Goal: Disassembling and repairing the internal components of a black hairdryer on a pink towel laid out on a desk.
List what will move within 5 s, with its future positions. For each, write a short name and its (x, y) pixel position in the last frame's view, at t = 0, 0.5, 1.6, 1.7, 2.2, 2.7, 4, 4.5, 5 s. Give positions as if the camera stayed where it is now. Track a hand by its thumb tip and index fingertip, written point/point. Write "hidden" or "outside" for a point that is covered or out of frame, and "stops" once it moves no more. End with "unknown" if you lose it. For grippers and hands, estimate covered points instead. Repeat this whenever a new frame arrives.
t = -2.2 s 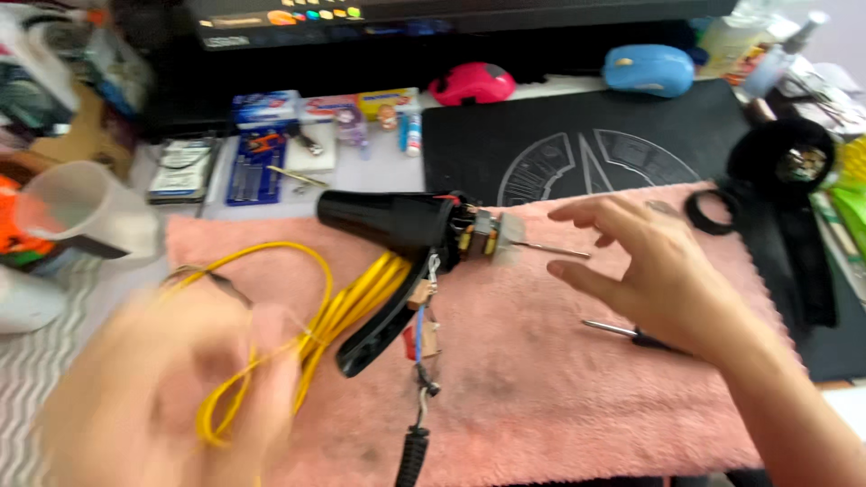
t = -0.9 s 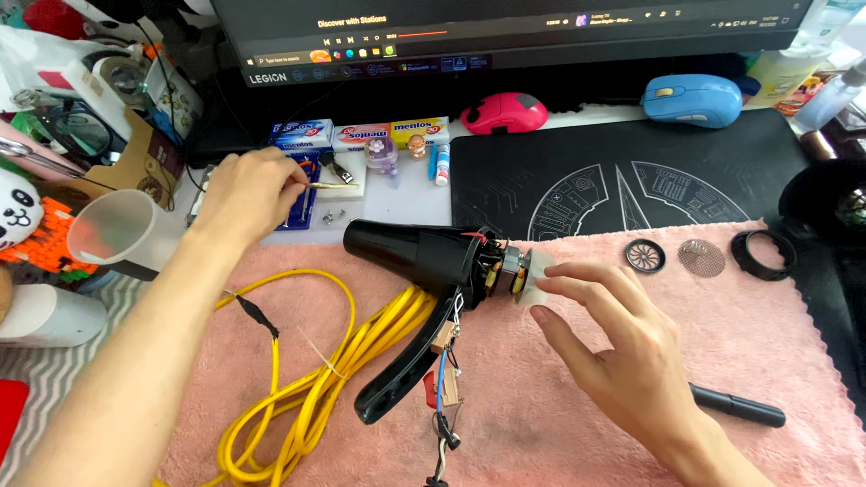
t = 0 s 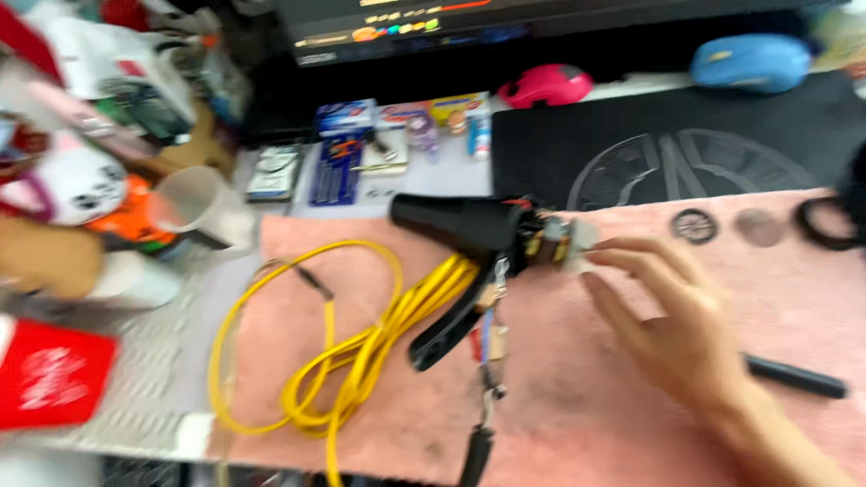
metal nail clipper: (379, 143) (379, 143) (371, 138) (404, 147) (442, 156) (437, 149) hidden (451, 154) (451, 154)
thin metal tweezers: (379, 168) (379, 168) (371, 167) (372, 168) (406, 159) (431, 164) hidden hidden hidden
right hand: (589, 276)/(588, 261) (501, 225)/(499, 214) (381, 156)/(406, 150) (416, 163)/(435, 160) (438, 167)/(458, 152) (458, 145)/(481, 150) (401, 182)/(412, 183) (403, 167)/(418, 158) (405, 162)/(413, 154)

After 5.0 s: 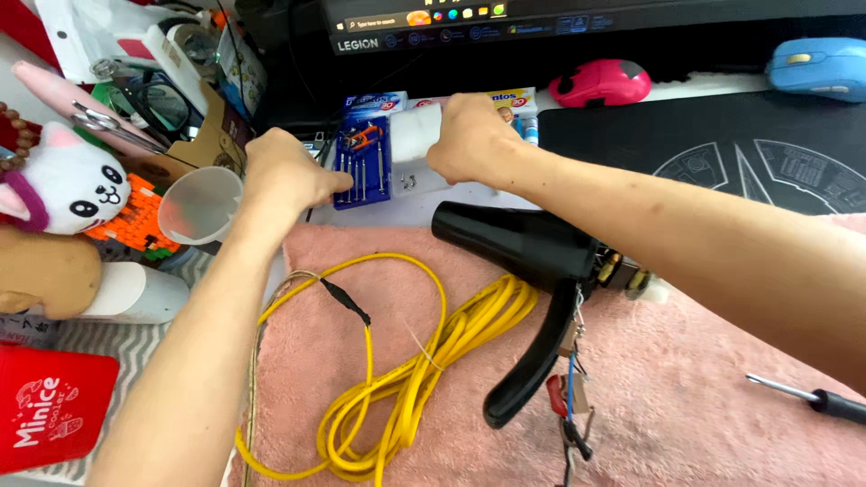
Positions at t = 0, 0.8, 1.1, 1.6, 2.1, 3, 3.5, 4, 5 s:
motor with clear fan: (626, 275) (626, 275) (626, 275) (626, 275) (626, 275) (626, 275) (650, 283) (655, 351) (661, 366)
red switches with wires and power cord: (567, 381) (567, 381) (567, 381) (567, 381) (567, 381) (556, 386) (548, 395) (541, 415) (538, 424)
blue screwdriver case with clear lid: (390, 158) (603, 147) (700, 161) (689, 173) (703, 169) stops
left hand: (342, 180)/(317, 177) (523, 162)/(494, 170) (620, 185)/(583, 173) (635, 200)/(612, 185) (633, 210)/(610, 217) (599, 312)/(594, 345) (580, 330)/(596, 341) (567, 370)/(583, 350) (574, 370)/(589, 338)
right hand: (451, 162)/(460, 153) (678, 152)/(664, 174) (768, 170)/(764, 192) (755, 187)/(748, 193) (819, 225)/(845, 251) (703, 341)/(717, 243) (670, 339)/(686, 266) (670, 416)/(702, 339) (687, 430)/(699, 349)

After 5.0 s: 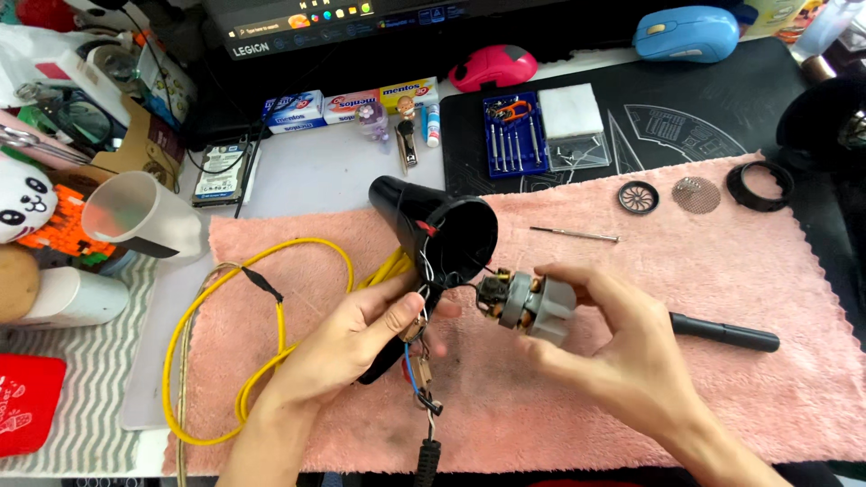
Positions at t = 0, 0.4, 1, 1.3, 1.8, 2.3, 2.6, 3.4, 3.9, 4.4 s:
black hairdryer housing: (436, 227) (456, 234) (466, 230) (456, 237) (462, 259) (448, 225) (430, 221) (397, 214) (379, 224) (390, 219)
motor with clear fan: (528, 303) (533, 312) (547, 304) (551, 313) (541, 317) (530, 307) (526, 282) (538, 280) (541, 293) (539, 300)
red switches with wires and power cord: (417, 360) (432, 361) (425, 369) (427, 393) (422, 395) (420, 369) (427, 369) (409, 361) (402, 353) (410, 359)
left hand: (422, 302)/(452, 281) (447, 302)/(468, 277) (456, 330)/(459, 265) (453, 333)/(456, 285) (451, 334)/(450, 247) (448, 322)/(445, 255) (441, 315)/(437, 250) (408, 311)/(402, 245) (408, 325)/(404, 275) (402, 307)/(405, 258)
right hand: (527, 345)/(538, 278) (529, 354)/(543, 286) (531, 320)/(549, 238) (424, 247)/(430, 119) (381, 217)/(396, 165) (445, 190)/(449, 71) (504, 333)/(518, 197) (540, 302)/(550, 249) (526, 324)/(556, 256) (525, 342)/(547, 262)

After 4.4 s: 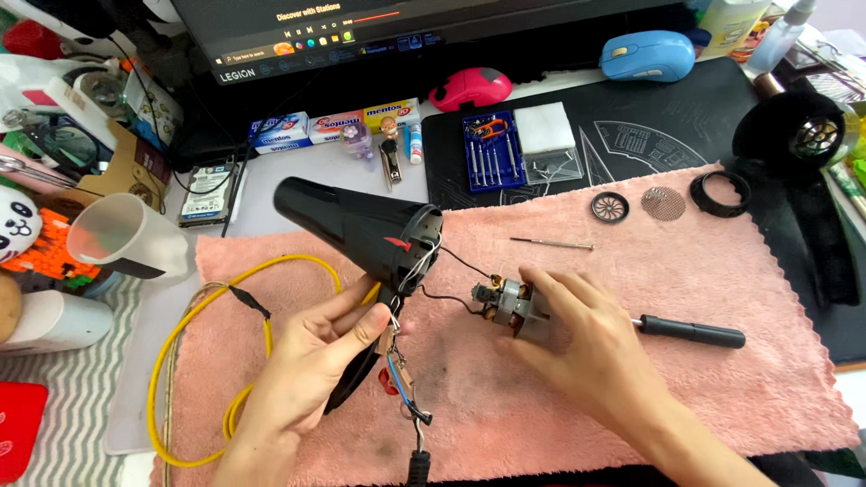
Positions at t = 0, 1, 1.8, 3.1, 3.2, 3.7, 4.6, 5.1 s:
black hairdryer housing: (372, 233) (369, 230) (352, 231) (365, 230) (366, 237) (355, 250) (350, 257) (270, 246)
motor with clear fan: (517, 306) (490, 326) stops
ribbed heating element: (428, 233) (438, 251) (437, 273) (427, 282) (422, 282) (415, 267) (370, 301) (328, 285)
red switches with wires and power cord: (395, 368) (397, 367) (383, 369) (356, 374) (353, 378) (368, 371) (372, 388) (401, 397)
left hand: (385, 316)/(388, 269) (391, 320)/(390, 273) (385, 320)/(375, 269) (365, 323)/(375, 288) (361, 320)/(373, 285) (368, 315)/(386, 297) (349, 333)/(370, 302) (255, 300)/(295, 302)
right hand: (504, 347)/(522, 270) (456, 245)/(460, 261) (470, 272)/(469, 275) (486, 289)/(484, 301) (483, 288)/(481, 301) (390, 404)/(409, 366) (411, 386)/(442, 380) (430, 406)/(455, 391)

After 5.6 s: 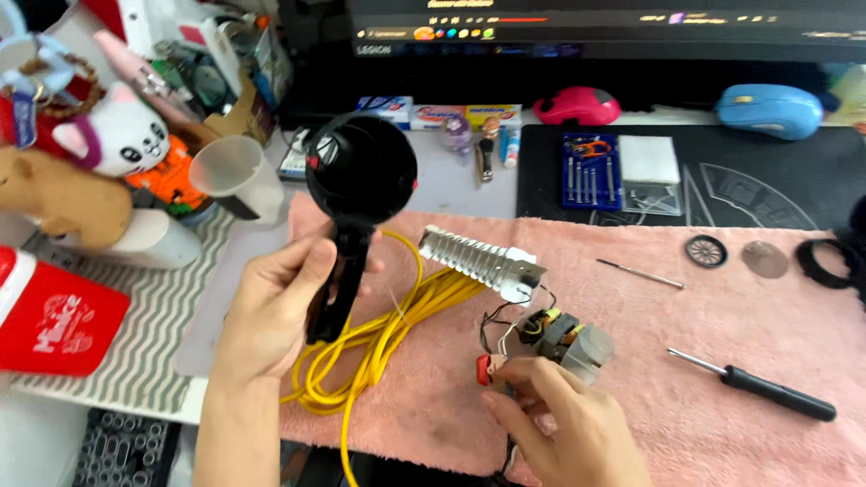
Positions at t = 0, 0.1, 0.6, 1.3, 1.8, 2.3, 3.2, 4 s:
black hairdryer housing: (360, 176) (384, 184) (541, 247) (648, 271) (668, 266) (743, 272) (802, 288) (563, 292)
red switches with wires and power cord: (490, 379) (496, 390) (520, 401) stops
left hand: (334, 246)/(366, 246) (350, 255)/(384, 267) (470, 315)/(502, 347) (568, 333)/(596, 330) (624, 370)/(636, 321) (672, 362)/(678, 299) (746, 274)/(714, 262) (458, 239)/(479, 237)
right hand: (493, 399)/(502, 380) (513, 391)/(517, 367) (667, 349)/(651, 342) (745, 346)/(767, 326) (768, 333)/(754, 288) (824, 309)/(759, 275) outside/(809, 255) (721, 354)/(708, 312)

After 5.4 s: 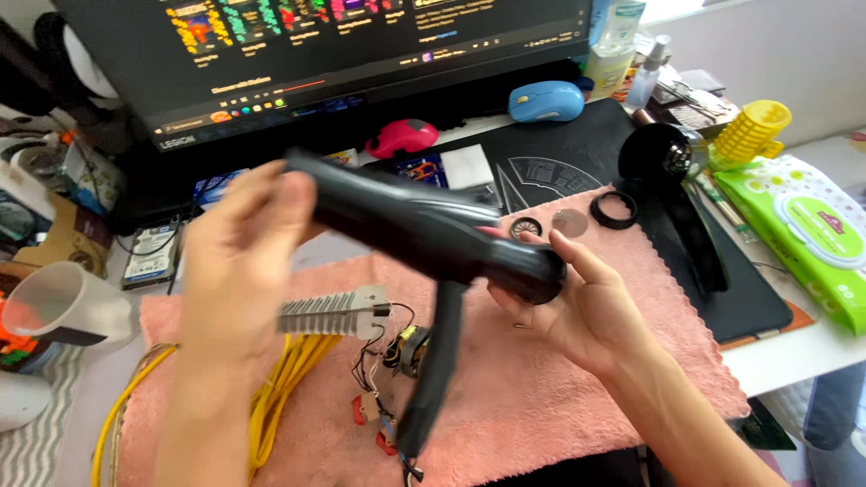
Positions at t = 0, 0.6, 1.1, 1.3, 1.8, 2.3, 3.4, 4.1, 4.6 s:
black hairdryer housing: (406, 227) (297, 247) (305, 235) (304, 245) (299, 284) (329, 280) (326, 270) (381, 240) (569, 173)
black conical inner sleeve: (525, 268) (585, 225) (602, 251) (644, 203) (562, 160) (559, 158) (559, 158) (559, 158) hidden
left hand: (301, 191)/(317, 192) (181, 242)/(206, 231) (200, 238)/(218, 233) (201, 240)/(223, 235) (196, 239)/(247, 233) (209, 238)/(253, 232) (217, 243)/(249, 242) (268, 229)/(264, 226) (408, 280)/(414, 264)
right hand: (552, 236)/(522, 238) (629, 224)/(576, 244) (629, 233)/(590, 234) (625, 209)/(618, 194) (545, 180)/(579, 141) (440, 296)/(432, 294) (393, 294)/(391, 292) (565, 262)/(533, 230) (627, 238)/(620, 253)

